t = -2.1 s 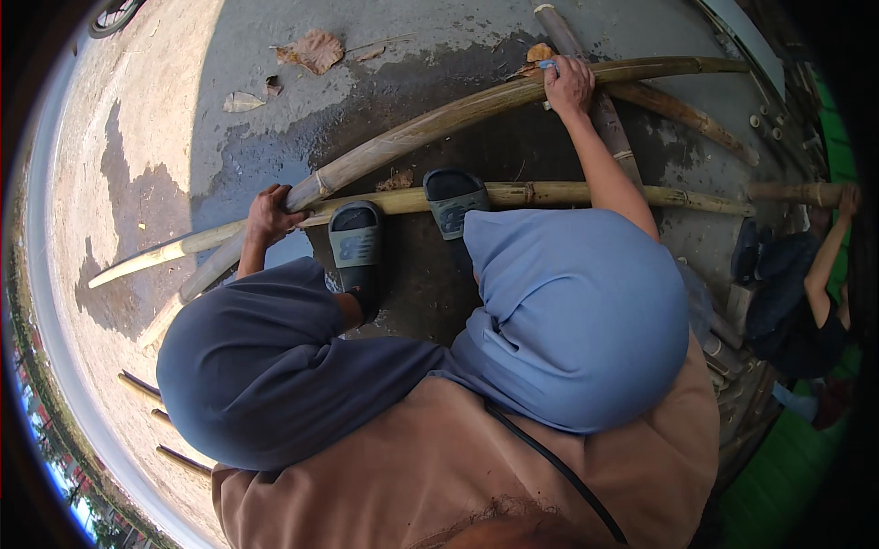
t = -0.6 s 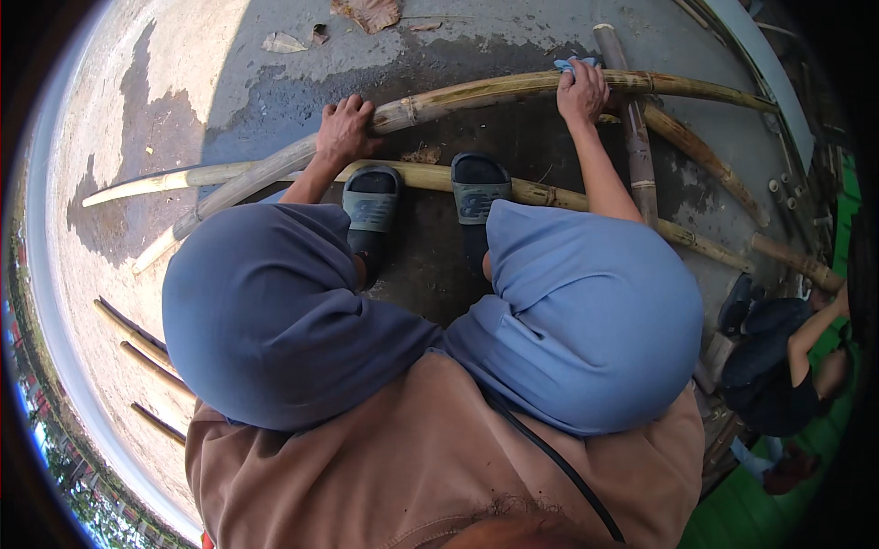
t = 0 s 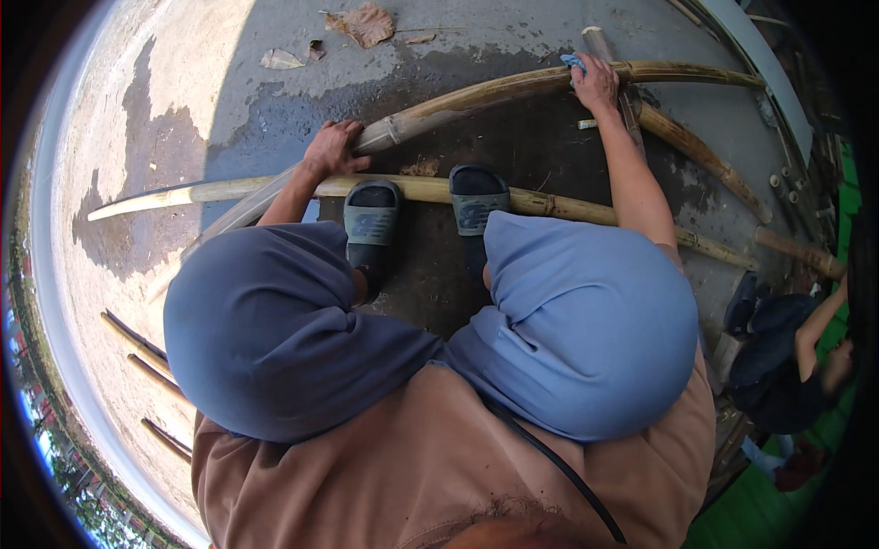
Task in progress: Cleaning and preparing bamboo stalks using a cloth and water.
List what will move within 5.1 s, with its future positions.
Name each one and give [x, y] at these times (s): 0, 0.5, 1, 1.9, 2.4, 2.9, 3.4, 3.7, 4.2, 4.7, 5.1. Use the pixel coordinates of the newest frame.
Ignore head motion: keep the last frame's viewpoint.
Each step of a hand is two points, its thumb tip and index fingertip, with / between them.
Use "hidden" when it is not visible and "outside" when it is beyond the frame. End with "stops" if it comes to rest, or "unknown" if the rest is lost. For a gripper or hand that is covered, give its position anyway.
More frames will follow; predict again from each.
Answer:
long wet brownish bamboo pole: [474, 97] [518, 85] [500, 98] [503, 93] [506, 92] [481, 99] [456, 99] [477, 105] [427, 142] [456, 127] [511, 118]
blue cloth: [571, 60] [435, 91] [412, 105] [404, 110] [412, 109] [537, 62] [532, 53] [506, 74] [461, 115] [447, 117] [437, 118]
right hand: [573, 67]/[574, 56] [454, 95]/[452, 81] [428, 107]/[430, 98] [420, 114]/[418, 99] [422, 116]/[424, 104] [531, 67]/[535, 59] [541, 64]/[547, 54] [558, 64]/[566, 51] [473, 148]/[463, 103] [619, 95]/[627, 90] [456, 119]/[448, 101]

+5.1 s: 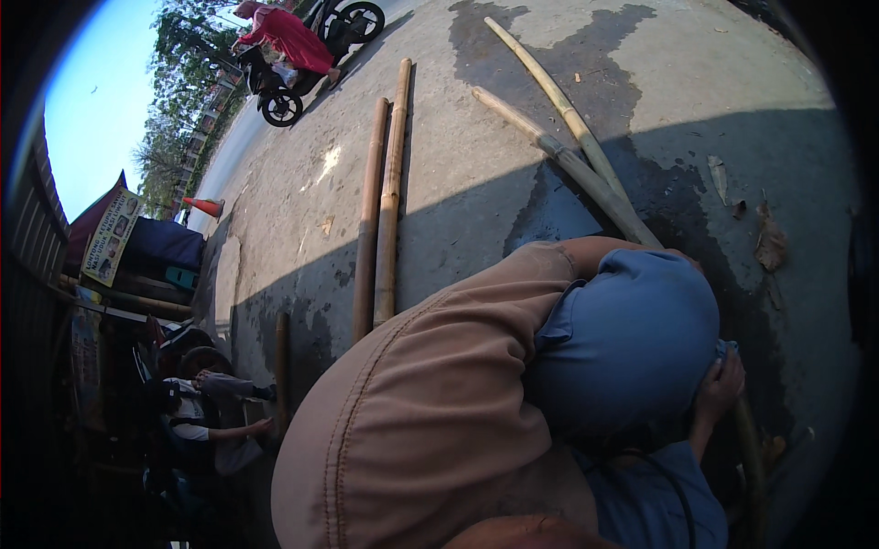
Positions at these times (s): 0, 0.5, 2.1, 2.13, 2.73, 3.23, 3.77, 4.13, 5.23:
long wet brownish bamboo pole: [742, 412] [726, 359] [755, 379] [759, 387] [756, 379] [739, 359] [745, 366] [743, 396] [754, 366]
blue cloth: [727, 349] [753, 381] [715, 309] [728, 319] [721, 318] [779, 393] [783, 408] [749, 505] hidden
left hand: [688, 308]/[702, 293] [689, 302]/[706, 293] [675, 310]/[689, 300] [673, 309]/[686, 298] [677, 295]/[696, 273] [666, 289]/[687, 272] [676, 299]/[690, 272] [680, 313]/[689, 289] [652, 249]/[659, 218]
right hand: [730, 366]/[741, 352] [752, 389]/[763, 378] [722, 331]/[730, 323] [725, 332]/[734, 325] [712, 325]/[723, 316] [776, 398]/[787, 396] [784, 405]/[791, 408] [775, 496]/[774, 494] [592, 548]/[595, 546]

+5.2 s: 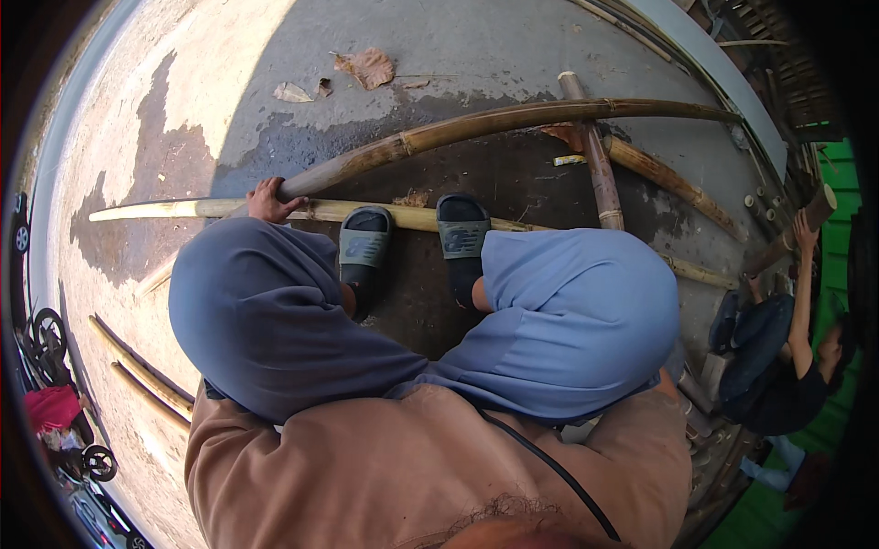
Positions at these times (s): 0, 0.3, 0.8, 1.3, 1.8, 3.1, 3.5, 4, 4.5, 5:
long wet brownish bamboo pole: [460, 129] [498, 119] [545, 116] [495, 121] [415, 148] [456, 149] [460, 147] [480, 134] [447, 147] [478, 138]
blue cloth: hidden hidden hidden [728, 314] [516, 92] [318, 179] [513, 114] [419, 137] [343, 162] [420, 139]
left hand: [304, 200]/[285, 181] [340, 181]/[317, 163] [391, 169]/[371, 149] [346, 189]/[349, 151] [250, 226]/[233, 216] [314, 222]/[291, 203] [322, 213]/[302, 191] [325, 208]/[302, 192] [329, 210]/[306, 192] [322, 210]/[301, 194]
right hand: [588, 324]/[587, 319] [596, 325]/[594, 318] [622, 336]/[620, 326] [730, 326]/[731, 295] [509, 91]/[510, 74] [317, 185]/[327, 173] [510, 115]/[520, 111] [423, 128]/[433, 125] [346, 168]/[355, 154] [423, 132]/[436, 133]

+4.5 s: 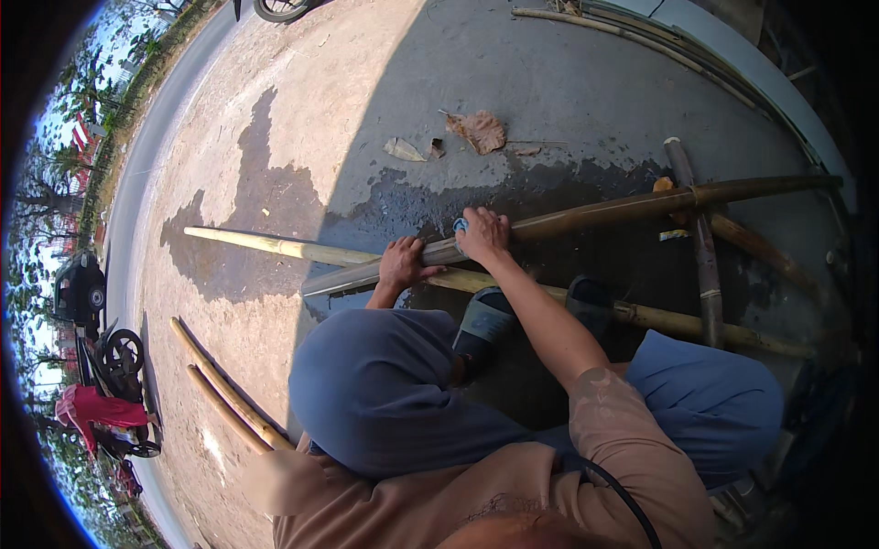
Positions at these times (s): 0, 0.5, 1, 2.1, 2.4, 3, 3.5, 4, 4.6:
long wet brownish bamboo pole: [563, 221] [593, 214] [568, 216] [563, 214] [556, 216] [561, 207] [565, 211] [553, 222] [581, 220]
blue cloth: [461, 225] [536, 208] [637, 184] [466, 226] [622, 178] [612, 176] [477, 219] [573, 198] [512, 215]
left hand: [445, 271]/[422, 250] [437, 269]/[417, 251] [426, 270]/[409, 246] [422, 237]/[418, 245] [411, 237]/[408, 248] [399, 232]/[392, 245] [398, 236]/[392, 245] [377, 236]/[374, 240] [402, 234]/[393, 236]
right hand: [465, 232]/[473, 218] [540, 202]/[551, 202] [640, 177]/[651, 178] [471, 221]/[481, 210] [624, 170]/[633, 171] [618, 168]/[626, 166] [479, 220]/[489, 213] [573, 196]/[585, 193] [514, 213]/[525, 206]

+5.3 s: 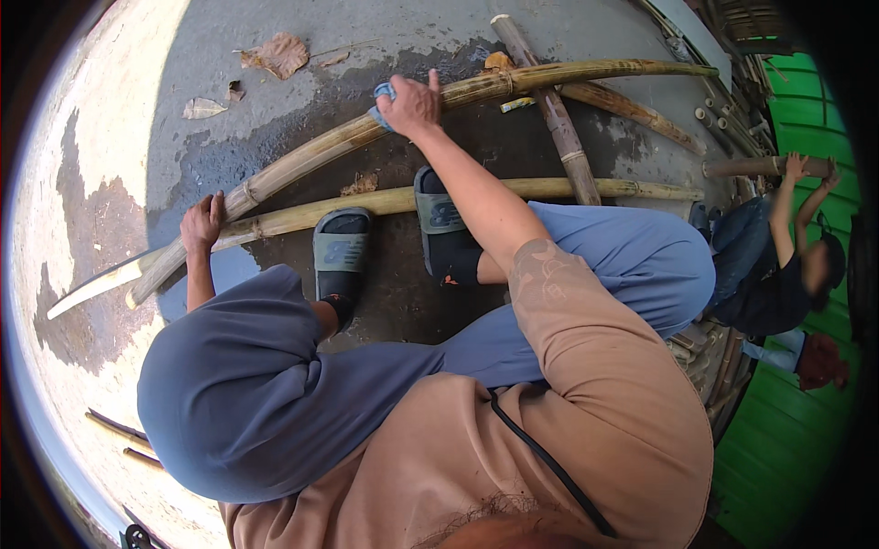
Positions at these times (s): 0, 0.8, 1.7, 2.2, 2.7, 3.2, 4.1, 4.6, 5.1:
long wet brownish bamboo pole: [368, 128] [375, 121] [399, 115] [367, 128] [380, 121] [398, 111] [381, 136] [481, 92] [509, 93]
blue cloth: [382, 103] [473, 69] [300, 155] [430, 76] [446, 75] [285, 161] [403, 101] [387, 96] [387, 109]
left hand: [222, 192]/[216, 205] [265, 209]/[249, 180] [283, 202]/[266, 174] [276, 204]/[256, 182] [275, 202]/[258, 186] [277, 208]/[256, 183] [294, 212]/[271, 192] [354, 154]/[339, 117] [215, 270]/[182, 246]
right hand: [385, 95]/[396, 93] [476, 57]/[485, 55] [299, 164]/[309, 143] [427, 75]/[439, 69] [443, 70]/[456, 68] [285, 162]/[293, 150] [399, 98]/[416, 94] [385, 97]/[396, 89] [384, 115]/[397, 109]

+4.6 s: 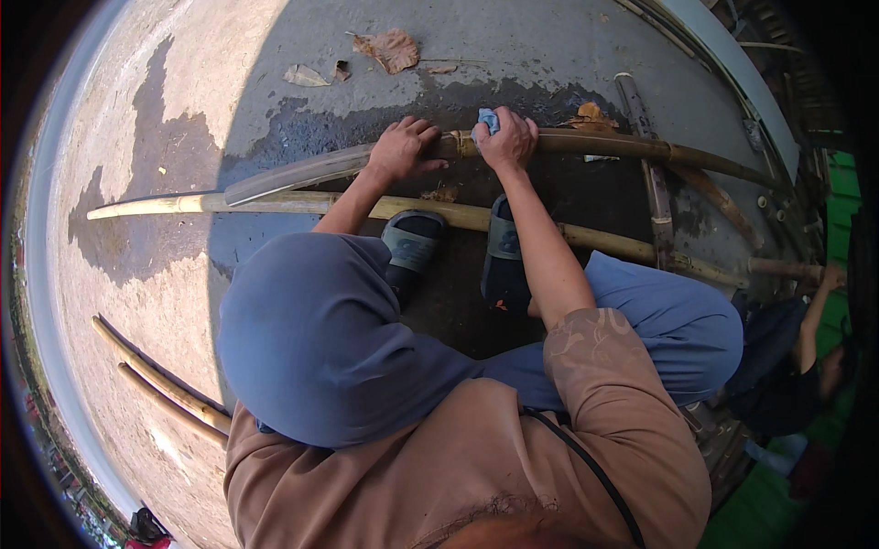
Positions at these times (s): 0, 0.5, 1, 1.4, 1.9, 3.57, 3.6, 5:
long wet brownish bamboo pole: [570, 141] [593, 148] [625, 146] [603, 151] [600, 151] [613, 146] [604, 143] [594, 153]
blue cloth: [486, 122] [483, 134] [557, 114] [434, 137] [391, 140] [573, 125] [544, 121] [536, 126]
left hand: [444, 166]/[439, 129] [279, 232]/[255, 199] [344, 172]/[333, 138] [419, 170]/[407, 147] [390, 127]/[404, 142] [373, 128]/[380, 141] [370, 130]/[377, 142] [374, 133]/[389, 150]
right hand: [484, 123]/[496, 118] [480, 139]/[492, 137] [553, 114]/[565, 117] [434, 139]/[445, 133] [400, 143]/[407, 131] [570, 125]/[571, 119] [548, 122]/[549, 116] [538, 124]/[551, 115]

